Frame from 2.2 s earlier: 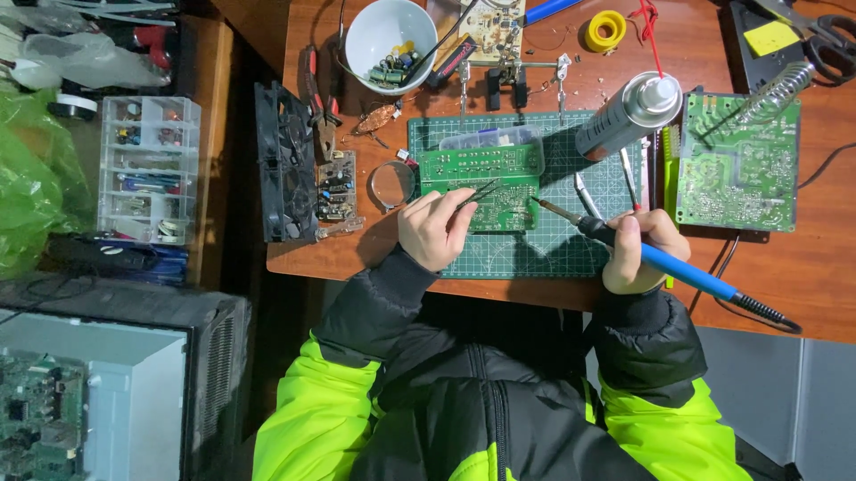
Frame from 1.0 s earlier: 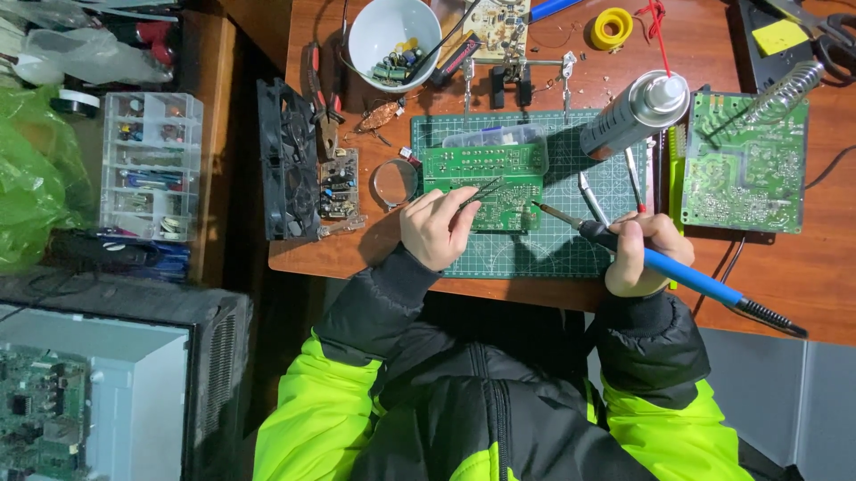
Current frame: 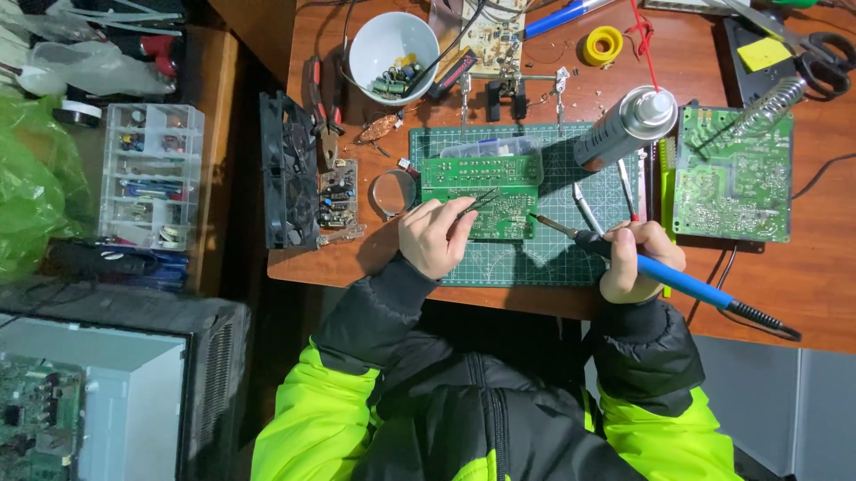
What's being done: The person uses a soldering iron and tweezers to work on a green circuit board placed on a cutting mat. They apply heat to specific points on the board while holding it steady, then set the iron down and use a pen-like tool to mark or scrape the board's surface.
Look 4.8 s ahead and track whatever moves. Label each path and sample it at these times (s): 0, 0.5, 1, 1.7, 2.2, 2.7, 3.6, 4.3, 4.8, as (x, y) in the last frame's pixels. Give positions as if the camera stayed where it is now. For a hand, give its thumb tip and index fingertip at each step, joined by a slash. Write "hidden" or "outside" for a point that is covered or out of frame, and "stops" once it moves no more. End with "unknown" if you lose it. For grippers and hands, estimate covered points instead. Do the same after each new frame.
blue soldering iron: (654, 270) (653, 272) (669, 280) (679, 274) (662, 293) (667, 292) (676, 289) stops
black tweezers: (469, 208) (470, 208) (471, 210) (504, 253) (521, 254) (526, 258) (516, 270) (519, 265) (521, 262)
left hand: (474, 212)/(472, 202) (475, 213)/(472, 203) (473, 215)/(473, 206) (508, 260)/(507, 245) (519, 262)/(525, 255) (521, 263)/(526, 259) (512, 275)/(507, 264) (567, 287)/(557, 276) (544, 289)/(531, 282)
right hand: (628, 225)/(617, 249) (623, 227)/(613, 251) (647, 236)/(629, 252) (680, 252)/(646, 255) (658, 270)/(627, 259) (659, 268)/(627, 259) (681, 266)/(640, 259) (676, 262)/(638, 260) (675, 260)/(636, 258)

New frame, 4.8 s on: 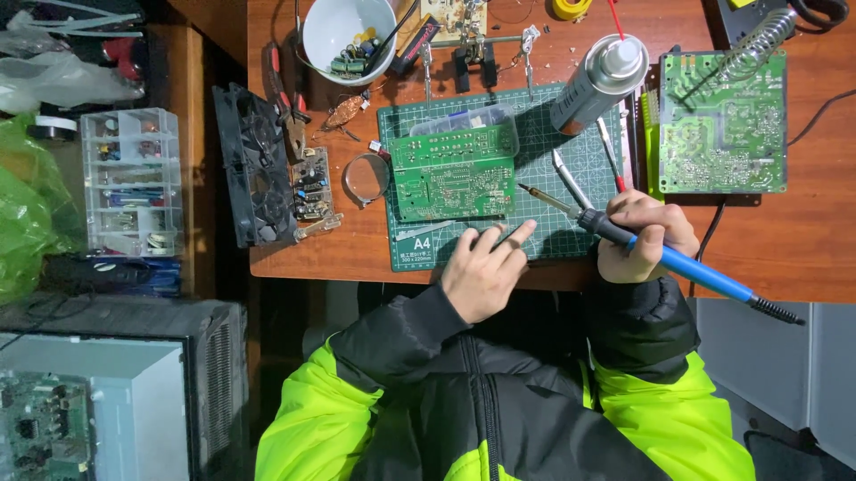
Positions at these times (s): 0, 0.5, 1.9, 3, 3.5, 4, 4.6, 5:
blue soldering iron: (661, 254) (661, 251) (655, 241) (653, 243) (654, 235) (653, 232) (646, 226) (637, 221)
black tweezers: (503, 239) (474, 234) (464, 202) (468, 207) (469, 210) (466, 196) (473, 190) (476, 188)
left hand: (528, 265)/(515, 260) (492, 250)/(486, 238) (466, 207)/(458, 205) (472, 213)/(468, 202) (472, 217)/(469, 208) (468, 197)/(463, 195) (472, 193)/(466, 198) (474, 193)/(469, 198)
right hand: (659, 225)/(620, 225) (659, 224)/(622, 225) (644, 206)/(624, 212) (626, 204)/(621, 220) (629, 197)/(628, 220) (631, 193)/(627, 212) (627, 191)/(618, 203) (613, 185)/(604, 197)

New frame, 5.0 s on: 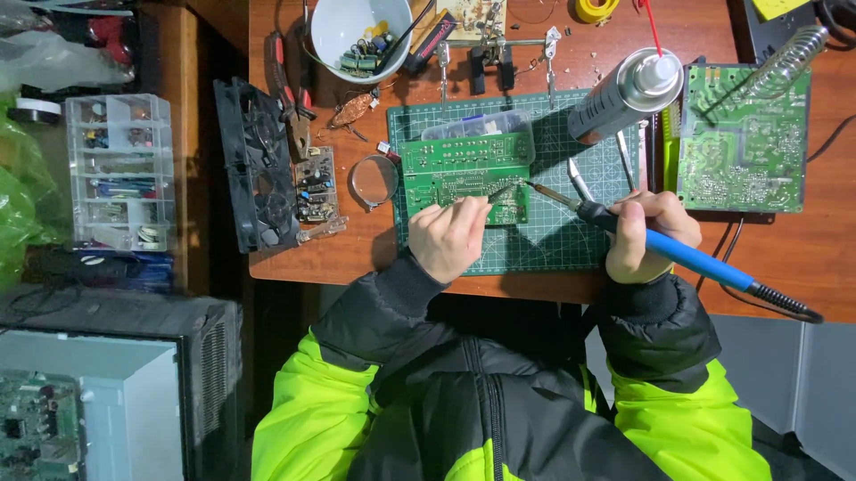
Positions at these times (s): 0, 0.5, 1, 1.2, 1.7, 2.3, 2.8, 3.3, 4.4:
right hand: (633, 203)/(621, 213) (620, 196)/(612, 214) (622, 197)/(613, 215) (621, 199)/(612, 214) (621, 201)/(615, 218) (615, 204)/(611, 220) (617, 206)/(612, 227) (615, 205)/(610, 221) (610, 204)/(607, 223)

